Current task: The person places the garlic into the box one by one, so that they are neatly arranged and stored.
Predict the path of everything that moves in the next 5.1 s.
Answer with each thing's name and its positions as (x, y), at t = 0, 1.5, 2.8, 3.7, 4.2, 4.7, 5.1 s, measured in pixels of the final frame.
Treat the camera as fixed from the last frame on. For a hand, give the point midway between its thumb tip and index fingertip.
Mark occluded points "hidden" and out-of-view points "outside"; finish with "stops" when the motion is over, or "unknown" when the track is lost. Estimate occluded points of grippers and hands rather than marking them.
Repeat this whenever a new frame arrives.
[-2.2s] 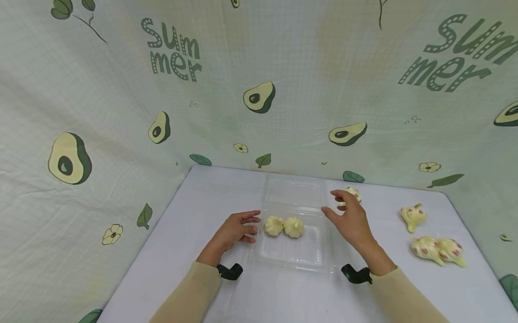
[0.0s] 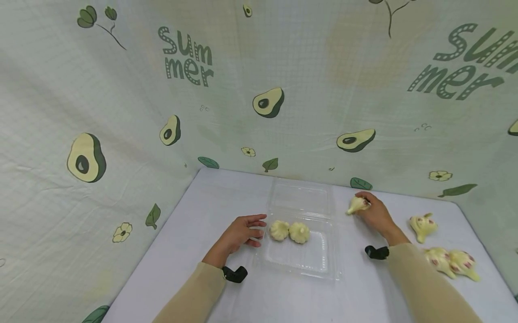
purple-streaked garlic bulb: (358, 205) (356, 212) (354, 213) (352, 211) (347, 210) (336, 216) (327, 223)
right hand: (361, 205) (361, 212) (362, 211) (359, 210) (356, 211) (344, 217) (333, 225)

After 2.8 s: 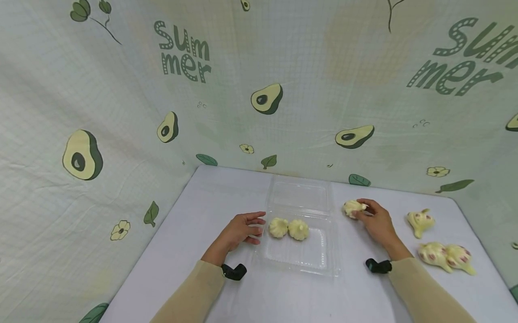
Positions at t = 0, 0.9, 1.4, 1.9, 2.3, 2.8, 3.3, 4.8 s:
purple-streaked garlic bulb: (353, 209) (351, 207) (346, 206) (335, 212) (325, 219) (323, 223) (320, 226) (318, 232)
right hand: (360, 208) (358, 206) (354, 207) (342, 213) (331, 221) (328, 225) (325, 227) (325, 234)

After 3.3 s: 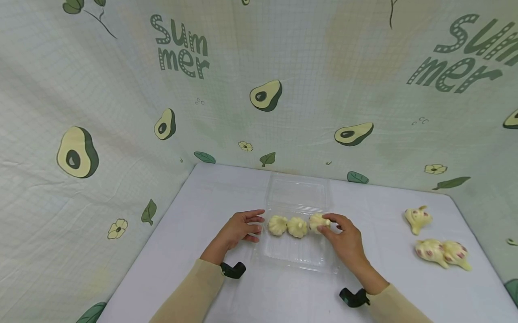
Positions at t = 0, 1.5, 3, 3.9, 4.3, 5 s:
right hand: (324, 225) (324, 231) (326, 232) (342, 221) (373, 222) (440, 242)

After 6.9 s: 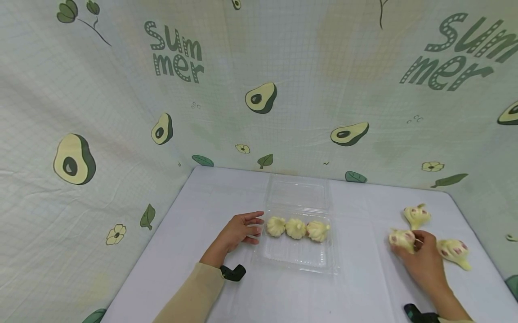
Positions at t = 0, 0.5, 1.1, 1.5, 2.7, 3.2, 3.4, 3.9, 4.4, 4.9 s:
purple-streaked garlic bulb: (402, 240) (397, 240) (391, 238) (382, 239) (377, 244) (377, 241) (377, 240) (374, 237) (365, 233) (356, 228)
right hand: (413, 241) (403, 241) (392, 240) (385, 241) (384, 241) (386, 241) (386, 239) (383, 236) (374, 231) (366, 227)

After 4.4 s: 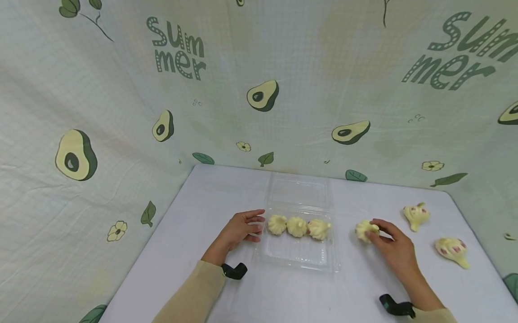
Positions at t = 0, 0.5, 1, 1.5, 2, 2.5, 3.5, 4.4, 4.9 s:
purple-streaked garlic bulb: (366, 231) (357, 226) (346, 223) (333, 224) (333, 222) (319, 224) (278, 242) (275, 246) (274, 246)
right hand: (374, 229) (366, 225) (354, 222) (339, 224) (341, 223) (324, 225) (281, 242) (278, 249) (278, 250)

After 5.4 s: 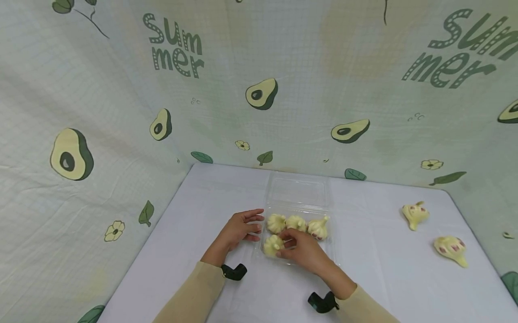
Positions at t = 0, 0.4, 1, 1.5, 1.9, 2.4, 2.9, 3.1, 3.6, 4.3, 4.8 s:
purple-streaked garlic bulb: (450, 249) (450, 249) (450, 249) (450, 249) (450, 249) (450, 249) (450, 249) (450, 249) (450, 249) (447, 246) (436, 243)
right hand: (279, 250) (280, 251) (281, 248) (297, 233) (330, 213) (388, 207) (447, 222) (462, 228) (465, 244) (460, 249) (448, 245)

